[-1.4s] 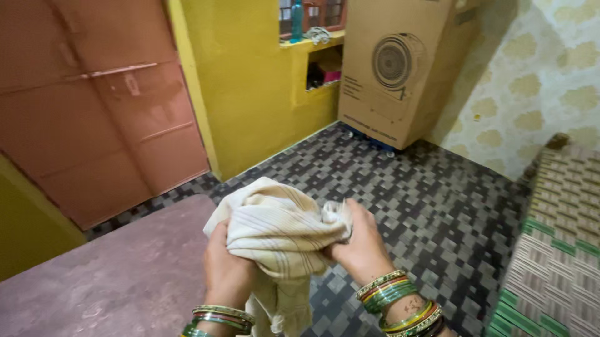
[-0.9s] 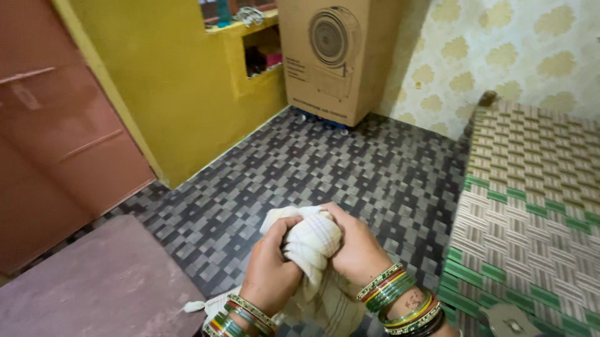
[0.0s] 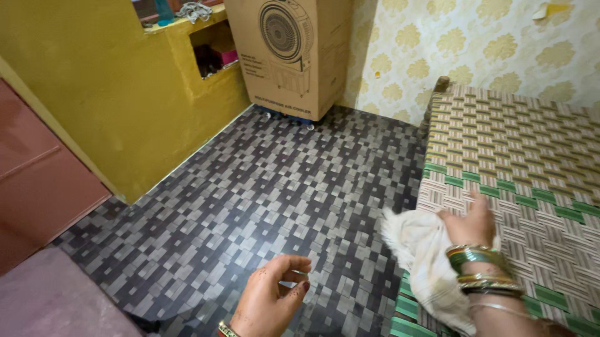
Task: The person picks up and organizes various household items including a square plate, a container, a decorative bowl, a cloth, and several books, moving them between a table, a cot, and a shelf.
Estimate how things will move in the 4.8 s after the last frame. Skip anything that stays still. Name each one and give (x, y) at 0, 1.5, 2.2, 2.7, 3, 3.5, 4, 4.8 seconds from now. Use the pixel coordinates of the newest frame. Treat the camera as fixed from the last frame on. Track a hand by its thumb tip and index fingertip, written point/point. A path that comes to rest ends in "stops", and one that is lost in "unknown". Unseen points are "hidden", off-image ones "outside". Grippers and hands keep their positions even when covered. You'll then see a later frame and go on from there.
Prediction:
left hand: (304, 284)/(308, 259) outside outside outside outside outside outside outside
right hand: (439, 213)/(475, 192) outside outside outside outside outside outside outside

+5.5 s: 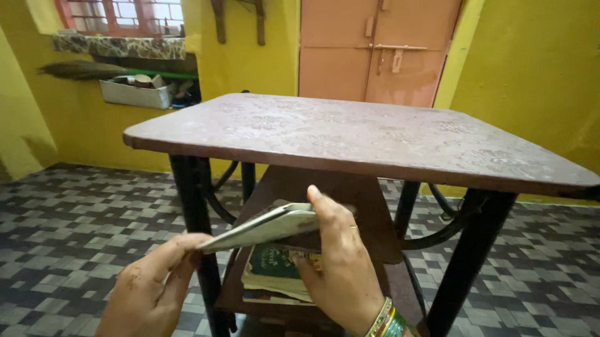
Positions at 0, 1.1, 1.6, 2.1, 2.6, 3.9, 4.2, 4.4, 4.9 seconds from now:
folded newspaper: (267, 227) outside hidden hidden hidden hidden hidden hidden hidden
stack of books with green cover: (277, 271) (277, 271) (277, 271) (277, 271) (277, 271) (308, 271) (310, 272) (312, 275) (321, 279)
left hand: (198, 255)/(207, 237) outside unknown
right hand: (303, 257)/(315, 191) outside/(13, 334) outside outside outside (352, 322)/(356, 290) (363, 322)/(374, 291) (363, 325)/(382, 291) (372, 316)/(378, 296)

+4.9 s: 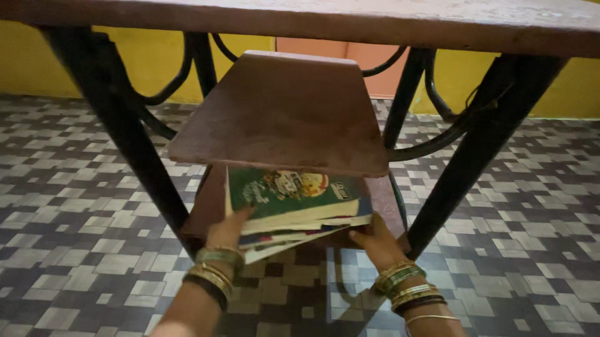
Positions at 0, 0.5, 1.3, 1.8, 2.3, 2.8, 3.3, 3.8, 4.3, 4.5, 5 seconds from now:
stack of books with green cover: (295, 201) (306, 229) (319, 258) (304, 293) outside hidden hidden hidden hidden hidden hidden
left hand: (248, 209)/(251, 224) (310, 276)/(312, 278) (276, 250)/(281, 254) (265, 319)/(272, 312) outside/(173, 311) outside unknown
right hand: (351, 234)/(358, 214) (334, 243)/(337, 245) (355, 277)/(356, 260) (348, 317)/(342, 271) (252, 334)/(239, 218) outside unknown

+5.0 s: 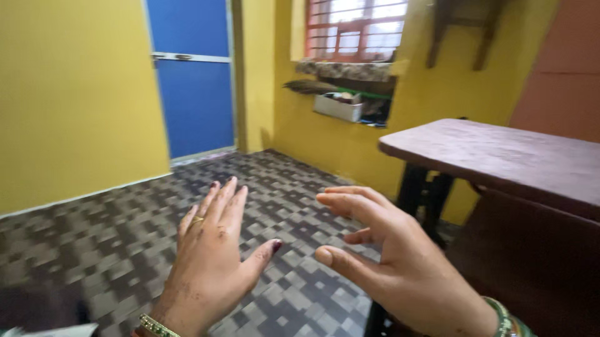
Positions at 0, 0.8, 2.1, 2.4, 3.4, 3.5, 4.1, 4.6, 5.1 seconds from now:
left hand: (275, 241)/(241, 180) (562, 249)/(578, 183) (587, 208)/outside outside unknown
right hand: (315, 251)/(314, 200) outside outside outside unknown

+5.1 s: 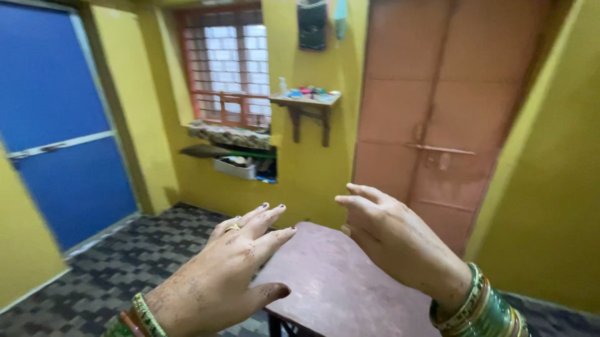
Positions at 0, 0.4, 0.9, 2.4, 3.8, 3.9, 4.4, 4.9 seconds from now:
left hand: (284, 293)/(288, 228) (184, 281)/(193, 224) (89, 271)/(92, 214) (95, 157)/(68, 134) (47, 137)/(36, 127) (38, 137)/(28, 129) (6, 129)/(5, 129) (8, 134)/(4, 134)
right hand: (347, 231)/(341, 201) (268, 210)/(255, 186) (138, 215)/(133, 189) (100, 146)/(94, 139) (56, 128)/(51, 127) (47, 132)/(42, 131) (22, 136)/(20, 138) (15, 160)/(14, 164)

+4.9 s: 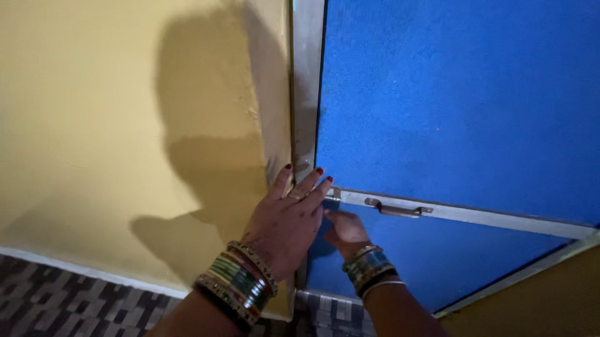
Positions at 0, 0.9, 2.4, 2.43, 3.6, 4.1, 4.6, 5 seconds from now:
blue door with metal frame: (450, 173) (434, 187) (548, 249) (574, 259) outside outside hidden hidden
left hand: (313, 226)/(313, 206) (301, 229)/(313, 198) (223, 330)/(254, 270) (222, 330)/(252, 269) (396, 182)/(418, 139) (418, 123)/(427, 84) (424, 76)/(424, 52) (388, 57)/(381, 39)
right hand: (329, 211)/(326, 211) (308, 226)/(306, 226) (388, 329)/(391, 328) (380, 331)/(383, 329) (426, 174)/(439, 157) (442, 87)/(450, 71) (447, 51)/(450, 39) (410, 36)/(410, 26)

